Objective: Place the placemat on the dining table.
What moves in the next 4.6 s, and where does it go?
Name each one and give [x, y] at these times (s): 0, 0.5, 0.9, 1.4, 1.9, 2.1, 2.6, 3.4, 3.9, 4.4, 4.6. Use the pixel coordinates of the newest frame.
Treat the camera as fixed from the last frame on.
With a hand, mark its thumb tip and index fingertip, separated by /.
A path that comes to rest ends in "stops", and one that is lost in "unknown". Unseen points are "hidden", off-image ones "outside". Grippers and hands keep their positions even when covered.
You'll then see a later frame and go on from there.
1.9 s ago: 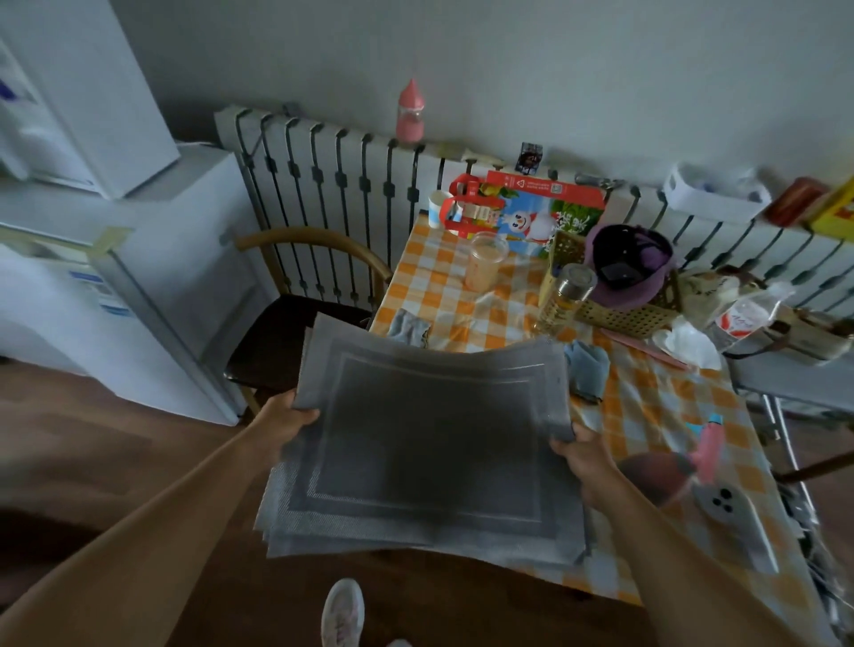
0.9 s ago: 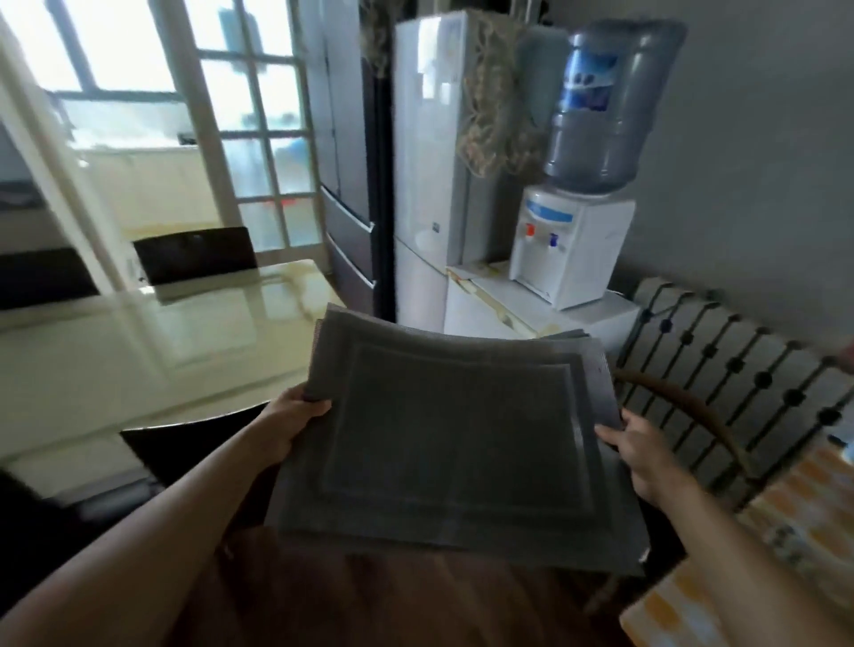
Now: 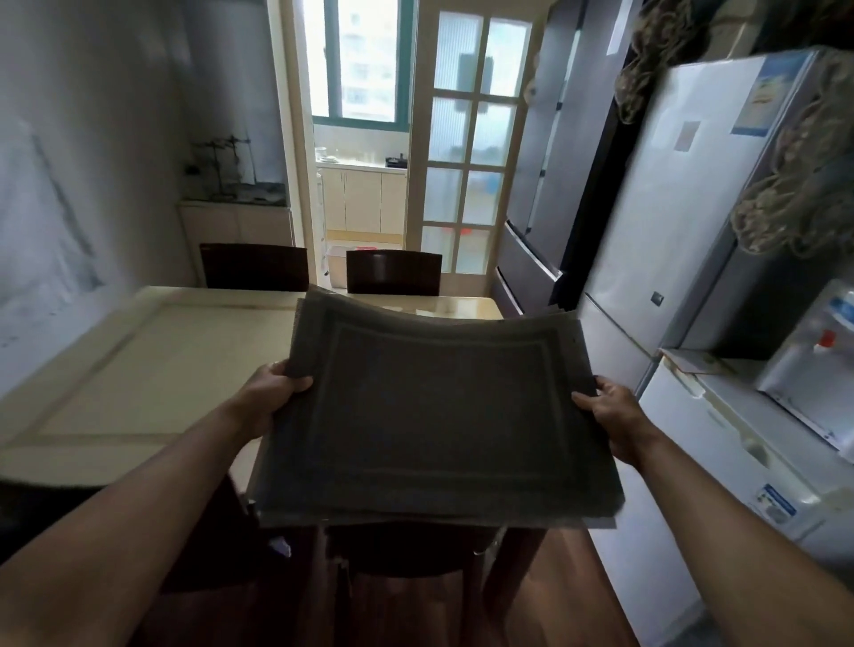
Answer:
stack of grey placemats: [438, 414] [433, 364] [427, 403] [425, 447] [425, 441] [428, 442] [428, 447] stops
grey woven placemat: hidden hidden hidden hidden hidden hidden hidden [428, 422] [398, 368] [302, 337] [257, 325]
left hand: [311, 382]/[320, 366] [335, 338]/[340, 327] [346, 368]/[347, 365] [349, 409]/[344, 404] [340, 415]/[331, 411] [344, 418]/[332, 414] [348, 422]/[335, 422] [345, 421]/[338, 416] [310, 368]/[309, 363] [202, 347]/[204, 340] [155, 330]/[161, 321]
right hand: [572, 390]/[571, 382] [532, 338]/[531, 332] [508, 376]/[506, 369] [501, 417]/[502, 415] [504, 407]/[512, 409] [505, 402]/[511, 407] [504, 416]/[507, 412] [504, 417]/[507, 418] [472, 362]/[475, 364] [384, 332]/[382, 329] [343, 321]/[341, 318]

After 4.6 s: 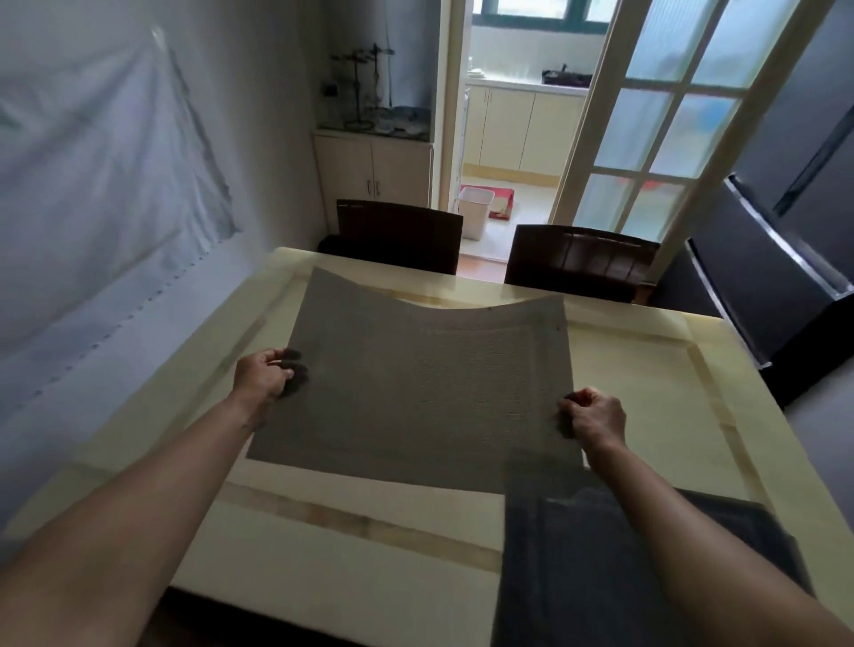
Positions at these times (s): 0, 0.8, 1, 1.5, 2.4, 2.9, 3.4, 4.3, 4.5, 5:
grey woven placemat: [427, 390] [371, 346] [367, 346] [369, 346] [371, 352] [372, 348] [365, 342] [347, 331] stops
left hand: [290, 379]/[298, 359] [255, 309]/[257, 299] [268, 311]/[268, 303] [276, 310]/[272, 305] [275, 313]/[272, 305] [284, 320]/[289, 304] [307, 325]/[315, 314] [533, 528]/[526, 516] [538, 550]/[516, 534] [538, 556]/[516, 546]
right hand: [560, 401]/[562, 401] [448, 334]/[446, 337] [434, 333]/[432, 335] [427, 334]/[430, 339] [431, 342]/[435, 347] [427, 341]/[437, 330] [394, 341]/[410, 326] [725, 574]/[724, 569] [753, 611]/[757, 605] outside

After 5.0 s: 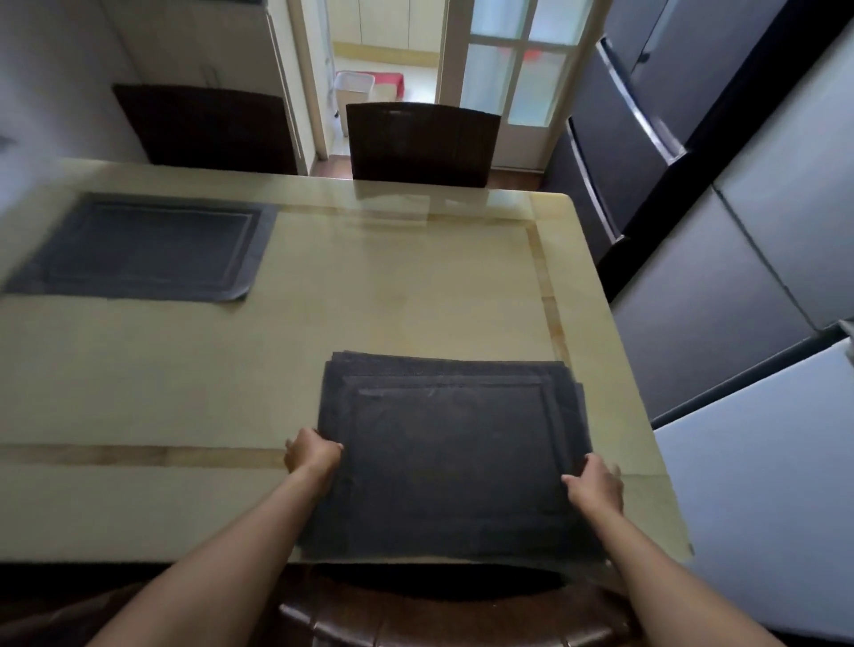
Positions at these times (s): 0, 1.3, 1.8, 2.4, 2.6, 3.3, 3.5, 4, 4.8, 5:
grey woven placemat: hidden [450, 455] [443, 450] [443, 296] [448, 272] [440, 271] [441, 271] stops
left hand: [340, 445]/[324, 440] [325, 439]/[319, 442] [321, 435]/[322, 424] [334, 277]/[329, 266] [349, 259]/[344, 253] [351, 261]/[342, 254] [351, 260]/[343, 254] [352, 253]/[344, 247] stops
right hand: [564, 475]/[586, 463] [567, 452]/[580, 454] [565, 447]/[571, 450] [554, 295]/[556, 302] [546, 273]/[549, 279] [532, 276]/[538, 267] [533, 276]/[538, 267] [532, 270]/[539, 262] stops

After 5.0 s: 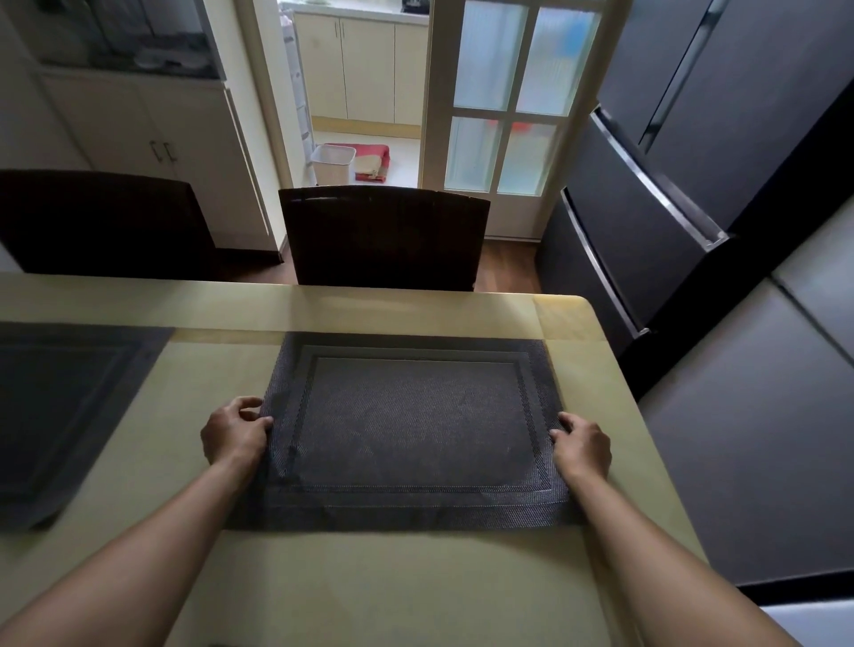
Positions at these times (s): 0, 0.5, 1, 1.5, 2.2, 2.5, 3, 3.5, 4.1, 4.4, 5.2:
left hand: [269, 416]/[260, 402] [299, 451]/[312, 438] outside/[192, 646] outside outside outside outside outside outside outside outside
right hand: [557, 430]/[564, 413] [520, 463]/[517, 435] outside outside outside outside outside outside outside outside outside

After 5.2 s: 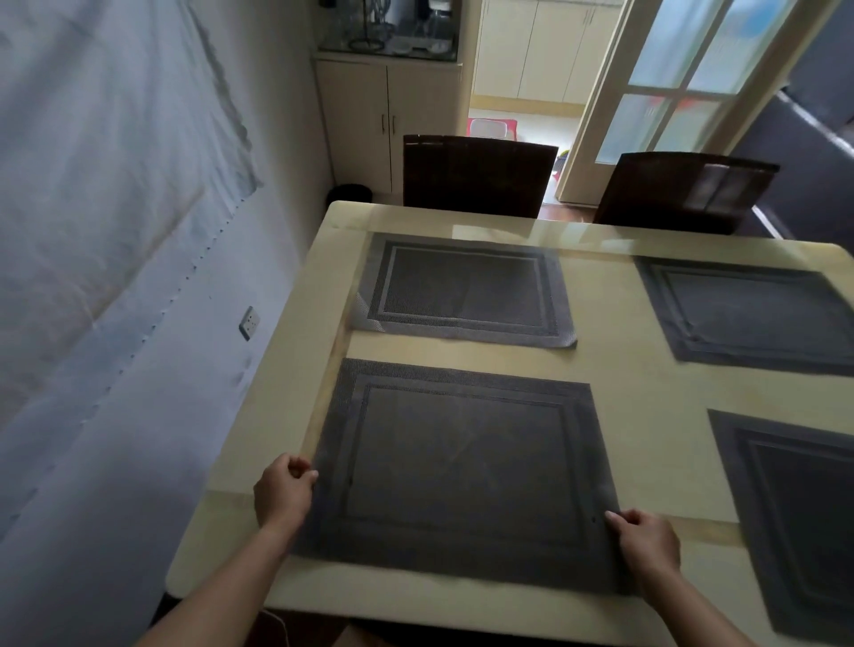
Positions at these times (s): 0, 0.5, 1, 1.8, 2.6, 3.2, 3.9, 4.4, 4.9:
grey woven placemat: [462, 464] [456, 464] [454, 462] [455, 461] [434, 460] stops
grey woven placemat: [798, 520] [798, 520] [798, 520] [798, 520] [798, 520] [798, 520] [778, 524] [766, 531] [755, 504]
left hand: [316, 473]/[310, 472] [309, 472]/[303, 472] [311, 476]/[304, 475] [311, 484]/[310, 459] [526, 475]/[522, 453] outside/[840, 532] [787, 530]/[763, 529] [759, 514]/[743, 512] [749, 514]/[727, 506]
right hand: [605, 517]/[606, 533] [600, 514]/[603, 530] [597, 513]/[603, 527] [597, 514]/[613, 508] [697, 529]/[698, 488] outside outside outside outside

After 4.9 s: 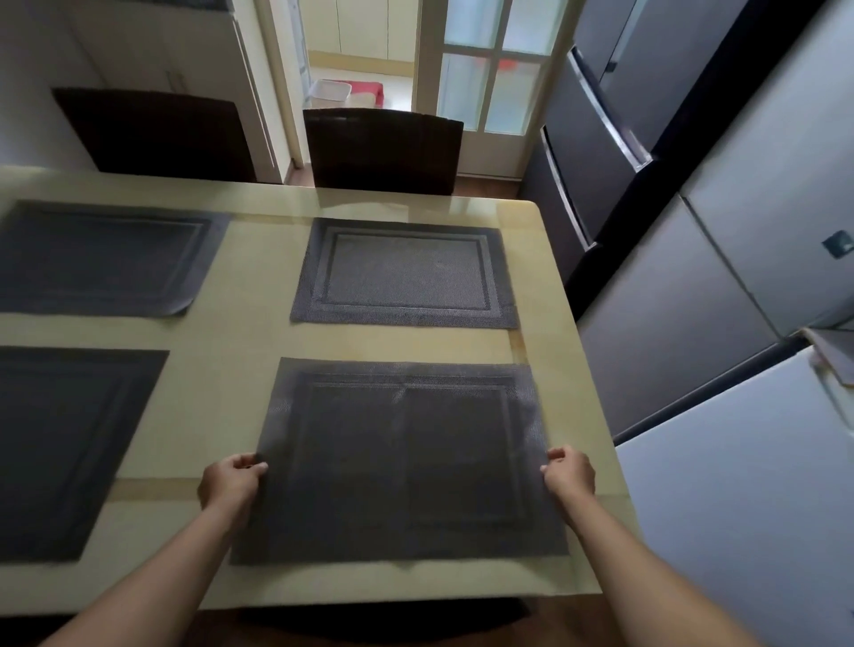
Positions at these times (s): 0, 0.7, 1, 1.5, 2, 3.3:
left hand: [268, 467]/[261, 461] [267, 460]/[261, 458] [265, 461]/[261, 462] [266, 461]/[262, 461] [268, 462]/[264, 462] [324, 482]/[316, 440]
right hand: [544, 468]/[546, 460] [541, 462]/[546, 457] [541, 464]/[546, 459] [542, 465]/[547, 461] [545, 466]/[546, 463] [484, 486]/[487, 444]

